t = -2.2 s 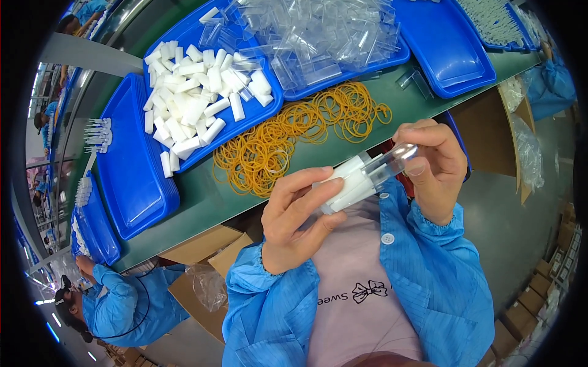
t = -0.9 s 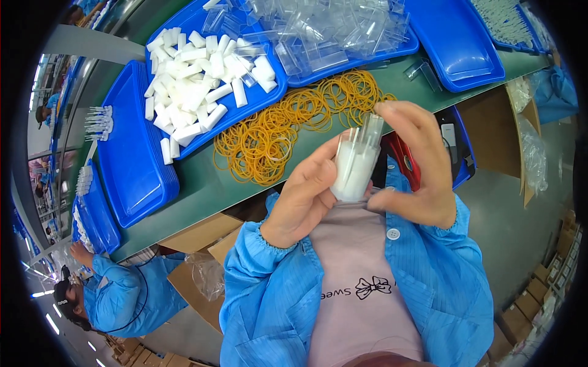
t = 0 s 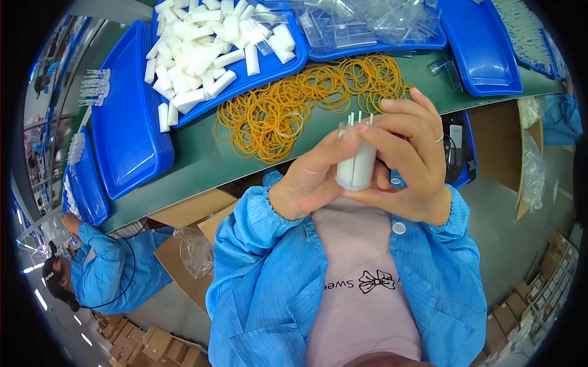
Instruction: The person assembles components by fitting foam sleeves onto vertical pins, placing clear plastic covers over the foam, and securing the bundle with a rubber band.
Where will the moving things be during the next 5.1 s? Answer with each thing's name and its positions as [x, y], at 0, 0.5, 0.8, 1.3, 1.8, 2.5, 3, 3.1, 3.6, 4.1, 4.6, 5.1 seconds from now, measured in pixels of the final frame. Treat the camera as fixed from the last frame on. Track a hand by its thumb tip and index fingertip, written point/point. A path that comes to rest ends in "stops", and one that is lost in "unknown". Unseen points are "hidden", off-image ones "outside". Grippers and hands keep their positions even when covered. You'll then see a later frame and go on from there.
bundle of foam sleeves and clear covers on pins: [356, 156] [354, 160] [350, 161] [241, 162] [329, 140] [319, 114] [284, 134] [282, 133] [261, 149] [340, 145] [340, 142] [297, 158]
yellow rubber band: hidden hidden hidden [409, 93] [403, 103] [402, 89] [349, 131] [343, 131] [352, 129] [373, 155] [371, 143] [354, 155]
left hand: [339, 117]/[386, 135] [387, 152]/[386, 147] [384, 160]/[385, 156] [253, 158]/[258, 104] [371, 146]/[354, 98] [346, 103]/[325, 53] [260, 149]/[300, 70] [255, 155]/[293, 72] [258, 195]/[300, 96] [362, 165]/[347, 82] [358, 148]/[339, 82] [335, 197]/[323, 89]
right hand: [357, 180]/[360, 134] [358, 180]/[358, 126] [360, 181]/[357, 130] [416, 88]/[419, 86] [413, 97]/[416, 98] [405, 75]/[404, 80] [420, 93]/[408, 105] [408, 95]/[394, 109] [421, 85]/[413, 91] [355, 212]/[343, 202] [362, 216]/[361, 210] [378, 188]/[380, 180]

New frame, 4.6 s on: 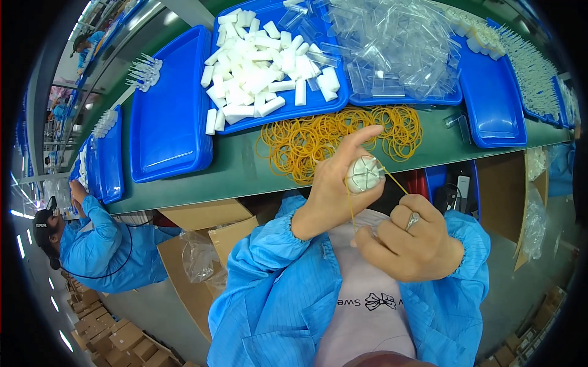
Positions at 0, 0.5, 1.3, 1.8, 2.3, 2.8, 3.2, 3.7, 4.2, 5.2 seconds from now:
bundle of foam sleeves and clear covers on pins: [364, 175] [333, 180] [350, 181] [365, 196] [379, 181] [380, 174] [489, 97] [464, 35] stops
yellow rubber band: [390, 178] [376, 185] [369, 174] [371, 208] [374, 175] [371, 168] [483, 94] [460, 38] hidden hidden
left hand: [378, 182]/[372, 125] [358, 214]/[361, 129] [316, 163]/[331, 111] [373, 213]/[364, 124] [378, 192]/[368, 123] [369, 185]/[361, 121] [324, 174]/[314, 123] [233, 153]/[231, 131] [174, 105]/[171, 92] [176, 106]/[178, 91]
right hand: [376, 236]/[376, 230] [391, 215]/[394, 207] [369, 201]/[369, 142] [360, 239]/[361, 190] [371, 202]/[380, 171] [372, 197]/[385, 160] [481, 108]/[493, 84] [463, 37]/[469, 26] [455, 11]/outside [329, 45]/[287, 19]

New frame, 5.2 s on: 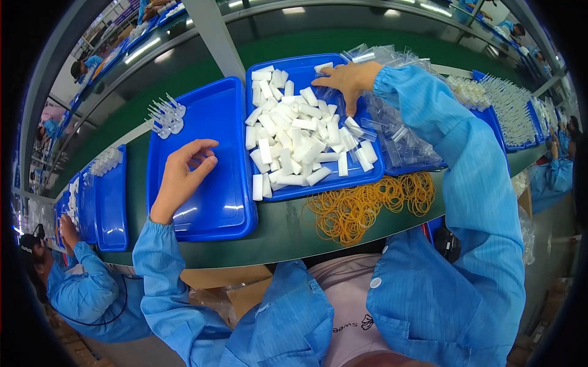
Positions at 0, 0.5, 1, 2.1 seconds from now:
small bunch of clear plastic covers: [328, 88] [324, 85] [324, 76] hidden
left hand: [213, 162]/[216, 147] [213, 162]/[216, 146] [207, 149]/[210, 134] [164, 118]/[160, 114]
right hand: [355, 113]/[315, 83] [335, 106]/[317, 95] [325, 85]/[314, 79] [441, 187]/[449, 172]

